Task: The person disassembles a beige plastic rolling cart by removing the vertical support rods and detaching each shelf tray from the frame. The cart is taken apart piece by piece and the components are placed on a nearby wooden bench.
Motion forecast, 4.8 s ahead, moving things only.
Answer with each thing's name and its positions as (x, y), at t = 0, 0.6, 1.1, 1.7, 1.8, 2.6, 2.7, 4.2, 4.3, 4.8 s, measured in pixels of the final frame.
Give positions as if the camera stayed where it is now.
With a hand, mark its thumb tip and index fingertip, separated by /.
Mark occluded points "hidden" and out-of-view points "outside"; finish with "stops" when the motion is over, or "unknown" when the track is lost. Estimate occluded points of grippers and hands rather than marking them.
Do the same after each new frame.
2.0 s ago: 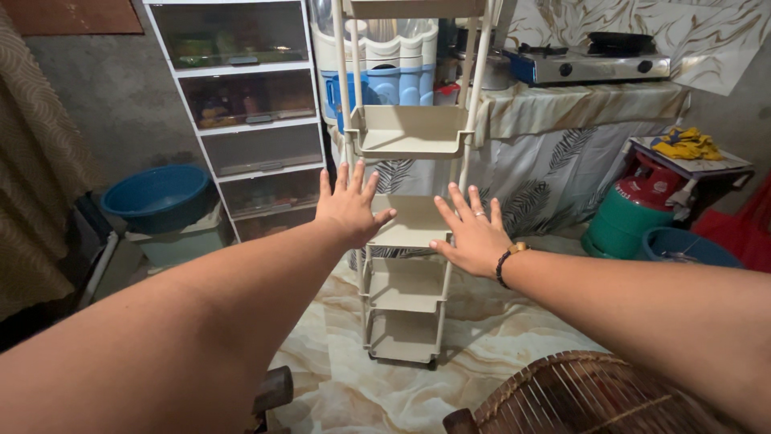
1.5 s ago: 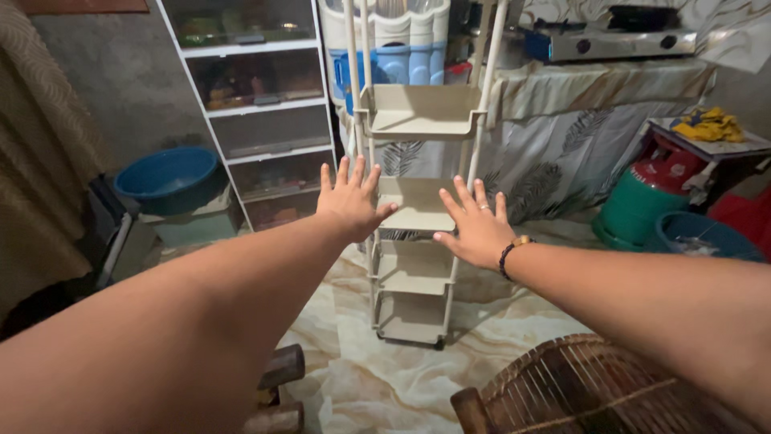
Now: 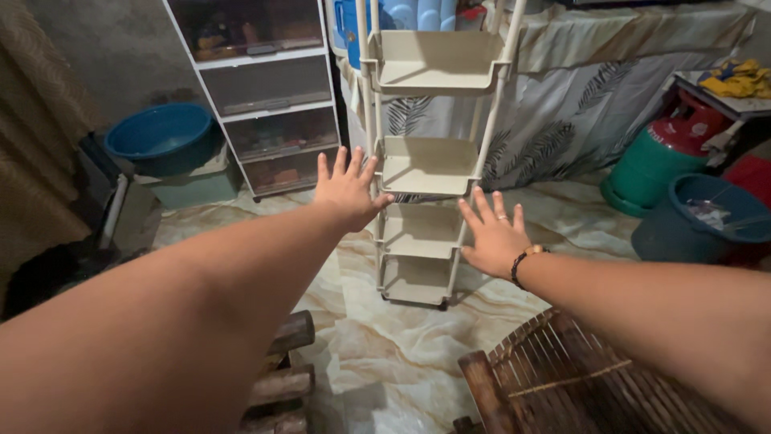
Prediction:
left hand: (392, 196)/(373, 155) (393, 257)/(375, 283) (334, 276)/(372, 314) (323, 250)/(380, 276) (321, 234)/(381, 259) (270, 98)/(352, 97) (261, 76)/(357, 69) (313, 125)/(375, 146) (330, 125)/(394, 153) (357, 17)/(378, 75)
right hand: (465, 253)/(462, 201) (459, 261)/(462, 272) (514, 264)/(492, 305) (535, 233)/(492, 271) (541, 214)/(494, 253) (611, 81)/(513, 122) (640, 62)/(527, 97) (563, 147)/(541, 183) (570, 149)/(539, 180) (556, 129)/(526, 155)

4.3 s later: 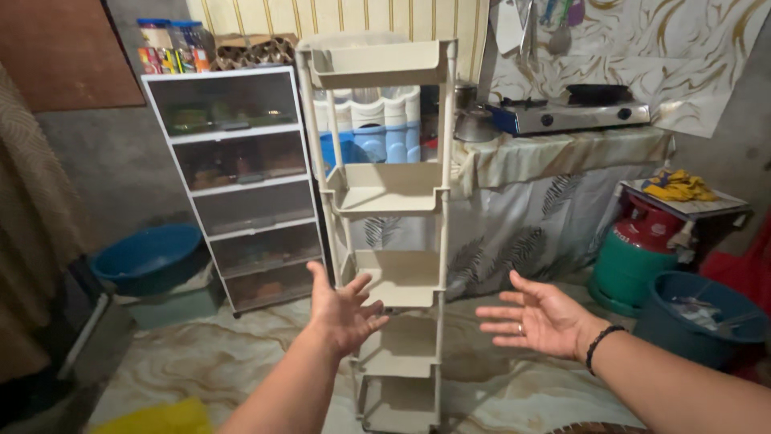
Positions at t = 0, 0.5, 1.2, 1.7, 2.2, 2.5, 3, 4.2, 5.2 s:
beige three-tray wheeled cart section: (399, 341) (399, 341) (399, 341) (399, 335) (391, 344) (388, 347) (377, 347) (379, 360) (383, 377)
beige two-tray cart section: (382, 128) (382, 128) (382, 128) (383, 129) (346, 140) (321, 144) (293, 144) (270, 156) (228, 181)
white plastic support rod: (443, 244) (443, 244) (443, 244) (455, 242) (434, 251) (422, 249) (408, 237) (400, 254) (367, 277)
left hand: (307, 261)/(367, 278) (332, 176)/(352, 212) (343, 177)/(328, 182) (370, 194)/(364, 193) (336, 225)/(327, 236) (307, 234)/(302, 240) (291, 242)/(285, 248) (249, 250)/(248, 256) (196, 270)/(206, 273)
right hand: (514, 272)/(499, 297) (505, 252)/(486, 273) (500, 180)/(505, 198) (475, 189)/(476, 200) (437, 229)/(462, 225) (423, 241)/(428, 248) (403, 227)/(407, 233) (400, 308)/(415, 288) (400, 330)/(397, 325)

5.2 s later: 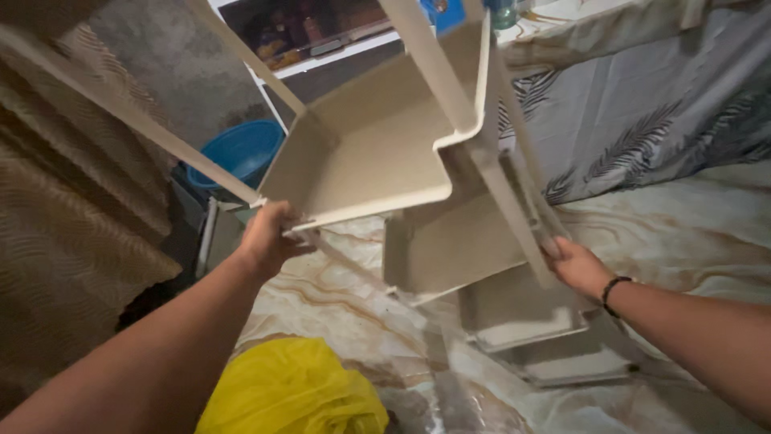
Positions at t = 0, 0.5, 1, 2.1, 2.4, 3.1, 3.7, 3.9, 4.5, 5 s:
beige three-tray wheeled cart section: (512, 301) (545, 297) (753, 247) hidden hidden hidden hidden hidden hidden hidden
beige two-tray cart section: (301, 96) (224, 140) (247, 92) (717, 201) (724, 222) (711, 330) outside outside outside outside
white plastic support rod: (512, 108) (454, 100) outside outside outside outside outside outside outside hidden
white plastic support rod: (508, 205) (449, 175) (477, 25) outside outside outside outside outside outside outside
white plastic support rod: hidden (375, 224) (404, 132) outside outside outside outside outside outside hidden
left hand: (289, 212)/(302, 211) (271, 258)/(286, 254) (273, 192)/(293, 177) (636, 331)/(651, 335) (637, 325)/(641, 322) outside outside outside outside outside
right hand: (544, 262)/(538, 254) (559, 252)/(557, 241) (734, 140)/(750, 107) unknown

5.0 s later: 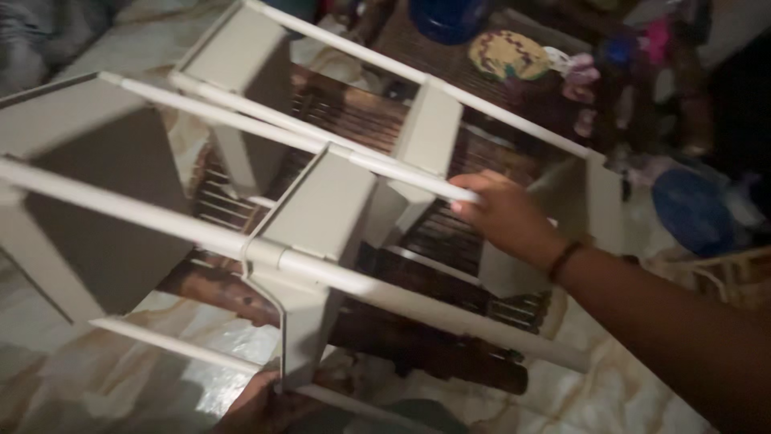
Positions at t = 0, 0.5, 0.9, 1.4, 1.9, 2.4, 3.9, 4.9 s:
beige two-tray cart section: (211, 229) (268, 184) (259, 195) (249, 228) (240, 211) (255, 222) (260, 222) (255, 216)
white plastic support rod: (440, 188) (482, 176) (470, 201) (435, 214) (417, 194) (424, 204) (422, 302) (393, 301)
white plastic support rod: (428, 309) (431, 297) (427, 327) (416, 342) (427, 332) (429, 344) (420, 319) (399, 314)
white plastic support rod: hidden hidden hidden (401, 265) (419, 257) (431, 254) (413, 254) (426, 262)
left hand: (289, 372)/(307, 365) (333, 333)/(334, 332) (352, 331)/(352, 333) (352, 186)/(315, 179) (342, 179)/(336, 190) (340, 184)/(332, 191) (316, 251)/(302, 259) (313, 252)/(302, 255)
right hand: (456, 210)/(454, 187) (493, 194)/(491, 175) (483, 215)/(482, 200) (399, 214)/(410, 204) (379, 183)/(400, 204) (396, 192)/(403, 209) (393, 302)/(388, 323) (372, 314)/(385, 311)

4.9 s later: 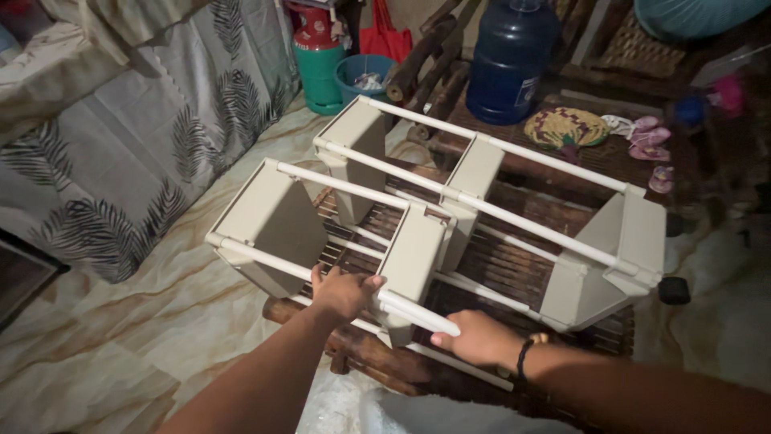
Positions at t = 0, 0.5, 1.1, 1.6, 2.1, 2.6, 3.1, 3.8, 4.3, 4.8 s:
beige two-tray cart section: (337, 247) (336, 244) (335, 243) (334, 243) (340, 242) (337, 241) (343, 239) (329, 242) (328, 247) (310, 245)
white plastic support rod: (452, 328) (475, 333) (480, 330) (474, 333) (465, 334) (454, 325) (472, 323) (522, 333) (496, 342) (487, 340)
white plastic support rod: (458, 341) (470, 336) (485, 337) (501, 353) (493, 366) (493, 351) (490, 345) (536, 340) (494, 335) (490, 331)
white plastic support rod: (484, 293) (484, 289) (487, 285) (487, 283) (486, 283) (486, 283) (488, 286) (479, 279) (471, 291) (458, 287)
left hand: (381, 278)/(373, 284) (381, 274)/(373, 281) (379, 275)/(370, 281) (379, 276)/(373, 284) (382, 280)/(374, 289) (383, 277)/(376, 279) (386, 276)/(379, 288) (370, 278)/(359, 285) (359, 290)/(343, 286) (344, 282)/(323, 287)
right hand: (431, 338)/(446, 338) (437, 326)/(449, 333) (434, 325)/(447, 338) (436, 323)/(453, 333) (418, 319)/(425, 340) (423, 322)/(435, 327) (427, 325)/(433, 337) (511, 354)/(513, 334) (482, 336)/(475, 331) (484, 337)/(476, 329)

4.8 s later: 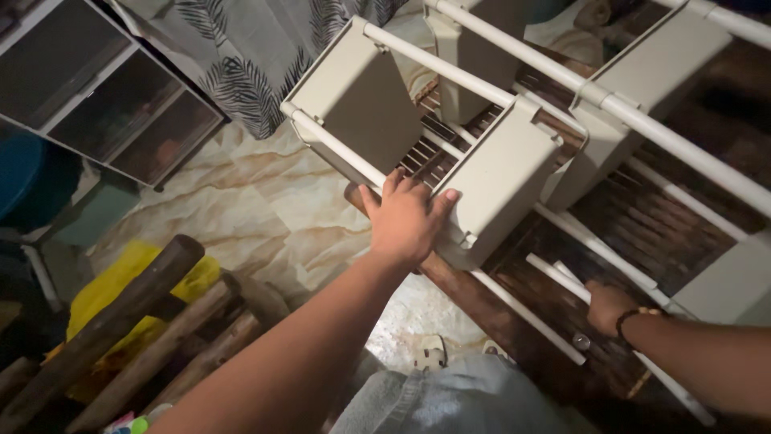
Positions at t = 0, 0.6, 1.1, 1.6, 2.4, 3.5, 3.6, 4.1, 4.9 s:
beige two-tray cart section: (428, 145) (433, 155) (433, 153) (426, 150) (405, 124) (393, 141) (392, 144) (384, 136) (381, 139)
white plastic support rod: (608, 319) (603, 305) (608, 294) (609, 316) (591, 280) stops
white plastic support rod: (626, 321) (621, 300) (608, 309) (593, 321) stops
white plastic support rod: (599, 248) (606, 257) (607, 255) (599, 251) (644, 264) (687, 254) (686, 252) (676, 219) (664, 223)
left hand: (454, 197)/(430, 196) (448, 209)/(435, 213) (443, 213)/(435, 216) (511, 228)/(468, 163) (434, 122)/(403, 85) (373, 142)/(358, 105) (364, 145)/(354, 109) (344, 126)/(340, 103) (364, 134)/(356, 102)
right hand: (597, 305)/(590, 293) (587, 296)/(587, 302) (571, 297)/(577, 281) (595, 328)/(591, 301) (610, 224)/(615, 230) (633, 213)/(618, 237) (651, 218)/(629, 249) (631, 220)/(652, 217) (631, 222)/(650, 234)

